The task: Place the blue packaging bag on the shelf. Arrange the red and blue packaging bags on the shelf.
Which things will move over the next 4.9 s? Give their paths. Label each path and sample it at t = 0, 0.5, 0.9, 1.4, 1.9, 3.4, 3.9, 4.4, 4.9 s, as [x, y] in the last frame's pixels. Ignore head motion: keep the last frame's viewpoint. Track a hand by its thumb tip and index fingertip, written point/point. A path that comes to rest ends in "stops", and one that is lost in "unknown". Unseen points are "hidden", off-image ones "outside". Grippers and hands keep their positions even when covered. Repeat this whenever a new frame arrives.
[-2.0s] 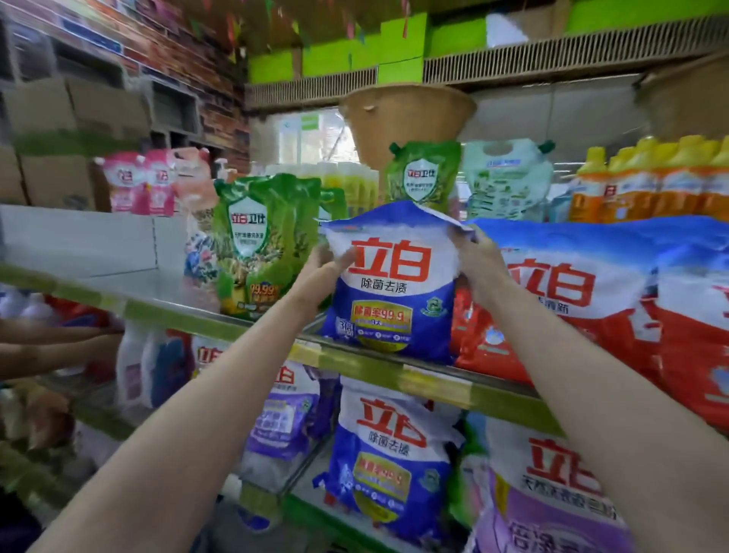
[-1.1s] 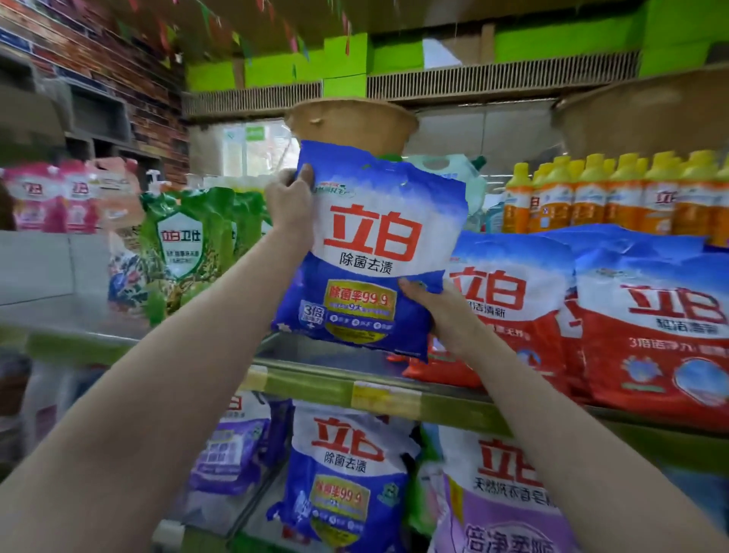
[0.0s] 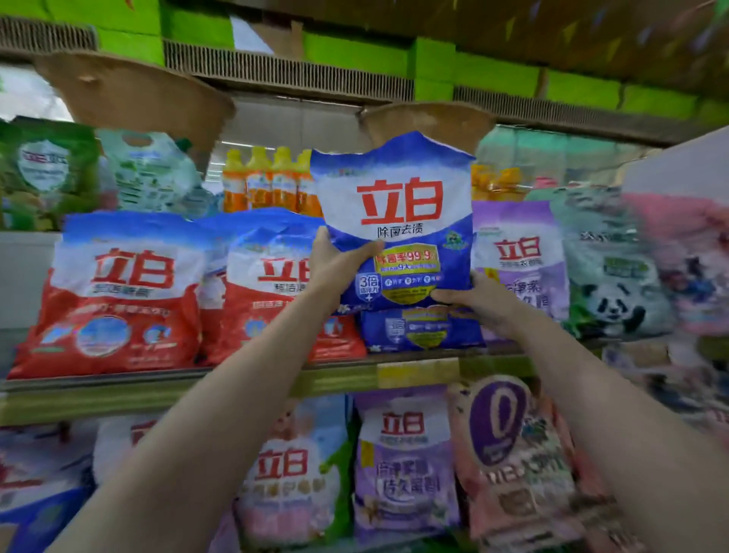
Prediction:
blue and white detergent bag: [401, 226] [428, 277] [419, 272] [381, 252] [65, 231] outside outside stops
left hand: [382, 244]/[353, 237] [415, 307]/[376, 298] [411, 324]/[368, 287] [380, 304]/[353, 272] [50, 298]/[27, 269] outside outside [68, 445]/[48, 408] [144, 421]/[122, 382]
right hand: [433, 302]/[433, 287] [448, 339]/[451, 313] [441, 328]/[445, 311] [410, 310]/[412, 287] [98, 271]/[130, 256] [5, 315]/[27, 294] [27, 343]/[56, 303] [131, 454]/[161, 394] [186, 431]/[222, 366]

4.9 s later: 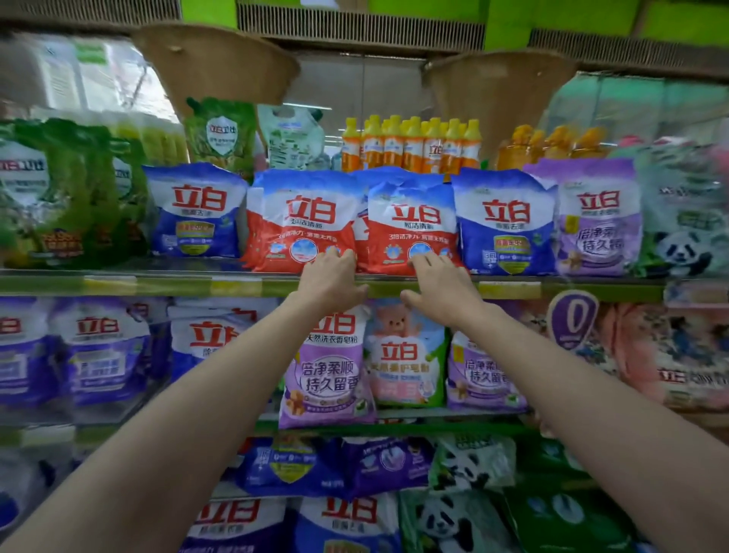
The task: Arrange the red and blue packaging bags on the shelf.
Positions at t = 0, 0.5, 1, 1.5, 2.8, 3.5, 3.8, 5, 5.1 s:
red, white and blue detergent bag: [308, 222] [308, 222] [308, 222] [308, 222] [308, 222] [308, 222] [308, 222] [287, 198] [291, 210]
left hand: [370, 286]/[350, 267] [277, 251]/[258, 236] [162, 238]/[138, 230] [170, 239]/[160, 238] [233, 243]/[233, 241] [235, 234]/[233, 233] [241, 217]/[233, 228] [231, 134]/[233, 149] [236, 144]/[236, 155]
right hand: [399, 288]/[410, 260] [300, 240]/[311, 218] [211, 186]/[213, 180] [158, 166]/[166, 171] [237, 168]/[242, 170] [244, 167]/[248, 167] [246, 158]/[248, 159] [337, 147]/[340, 167] [339, 157]/[341, 176]

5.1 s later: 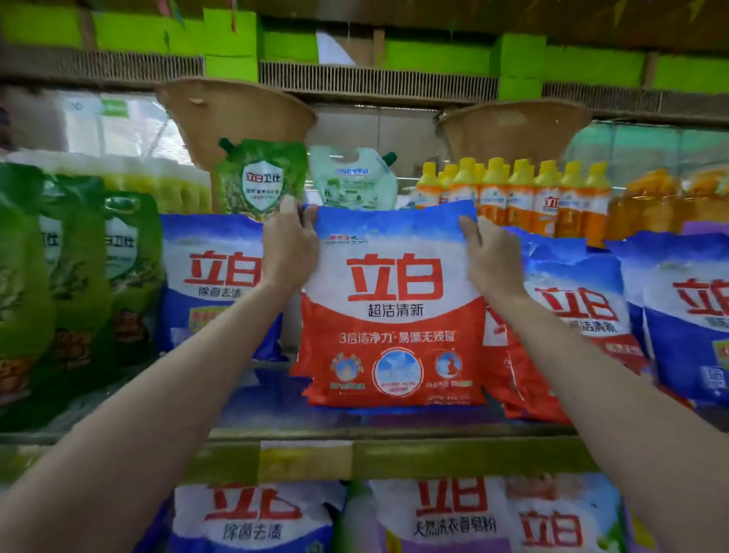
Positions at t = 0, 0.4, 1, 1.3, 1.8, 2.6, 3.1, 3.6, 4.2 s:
red, white and blue detergent bag: [394, 306] [389, 318] [389, 322] [389, 306] [370, 306] [363, 332] [360, 336] [360, 330] [362, 313]
left hand: [304, 199]/[300, 215] [321, 225]/[319, 252] [332, 251]/[350, 266] [328, 231]/[335, 237] [307, 230]/[307, 219] [318, 261]/[315, 255] [313, 272]/[319, 271] [315, 248]/[319, 250] [308, 229]/[305, 224]
right hand: [464, 218]/[475, 248] [443, 294]/[442, 304] [449, 272]/[431, 276] [453, 235]/[447, 249] [430, 239]/[430, 220] [416, 272]/[413, 276] [416, 270]/[408, 263] [419, 257]/[407, 255] [419, 237]/[420, 214]

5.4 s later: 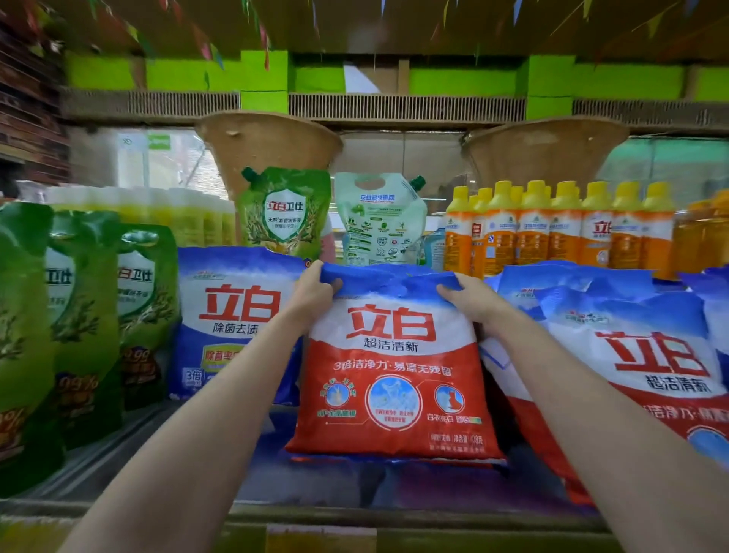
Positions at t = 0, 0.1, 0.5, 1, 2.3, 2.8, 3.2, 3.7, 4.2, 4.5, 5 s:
red, white and blue detergent bag: [393, 359] [394, 363] [394, 360] [393, 350] [380, 371] [384, 370] [385, 370] [382, 356] [380, 351] [381, 355] [380, 359]
red, white and blue detergent bag: [644, 384] [644, 384] [644, 384] [644, 384] [644, 384] [644, 384] [644, 384] [644, 384] [644, 384] [644, 384] [621, 382]
left hand: [337, 279]/[337, 273] [340, 275]/[338, 266] [340, 268]/[342, 266] [326, 262]/[326, 265] [338, 321]/[337, 332] [359, 407]/[343, 391] [359, 433]/[321, 383] [352, 438]/[306, 371] [339, 446]/[304, 392] [343, 432]/[304, 359] [572, 410]/[554, 399]
right hand: [431, 286]/[438, 281] [442, 283]/[438, 280] [447, 272]/[447, 273] [454, 262]/[450, 260] [424, 315]/[428, 321] [418, 413]/[424, 386] [414, 448]/[438, 380] [407, 454]/[456, 365] [419, 452]/[453, 390] [434, 440]/[470, 392] [669, 393]/[675, 380]

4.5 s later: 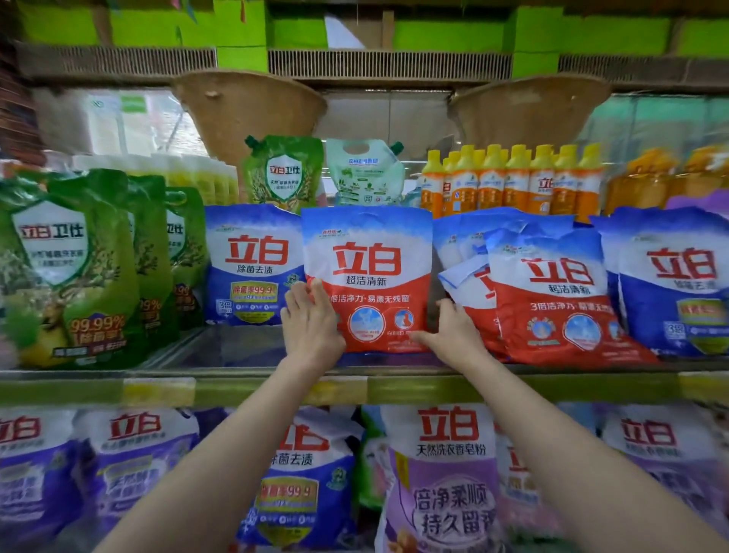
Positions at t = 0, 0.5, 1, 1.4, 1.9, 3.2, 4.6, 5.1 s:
red, white and blue detergent bag: [560, 296] [544, 296] [532, 294] [517, 292] [519, 292] [509, 289] [518, 292] [512, 298]
left hand: [343, 329]/[313, 281] [495, 305]/[487, 302] [503, 282]/[493, 287] [454, 289]/[450, 259] [452, 222]/[452, 211] [479, 228]/[482, 226] [484, 226]/[452, 231] [481, 251]/[478, 251]
right hand: [405, 332]/[432, 304] [560, 293]/[569, 288] [575, 269]/[568, 282] [591, 250]/[581, 253] [568, 216]/[557, 224] [535, 216]/[530, 199] [579, 237]/[570, 238] [560, 248]/[556, 246]

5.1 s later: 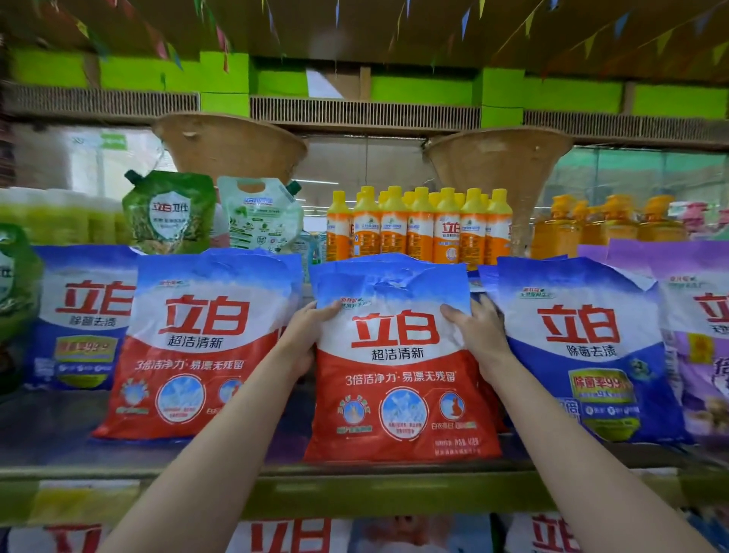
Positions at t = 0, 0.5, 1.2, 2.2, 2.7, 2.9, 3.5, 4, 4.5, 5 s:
red, white and blue detergent bag: [396, 359] [388, 357] [382, 358] [385, 354] [383, 356] [383, 354] [375, 352] [386, 352] [391, 376] [384, 364]
left hand: [346, 305]/[351, 305] [332, 293]/[336, 290] [332, 296]/[340, 292] [307, 272]/[338, 302] [320, 310]/[336, 300] [326, 300]/[336, 307] [273, 258]/[319, 267] [339, 273]/[335, 271] [336, 317]/[331, 318] [343, 298]/[339, 291]
right hand: [439, 304]/[439, 300] [438, 301]/[438, 288] [437, 296]/[438, 291] [457, 281]/[447, 271] [461, 282]/[440, 283] [447, 287]/[441, 277] [430, 266]/[423, 268] [444, 269]/[450, 258] [437, 315]/[444, 320] [423, 305]/[421, 284]

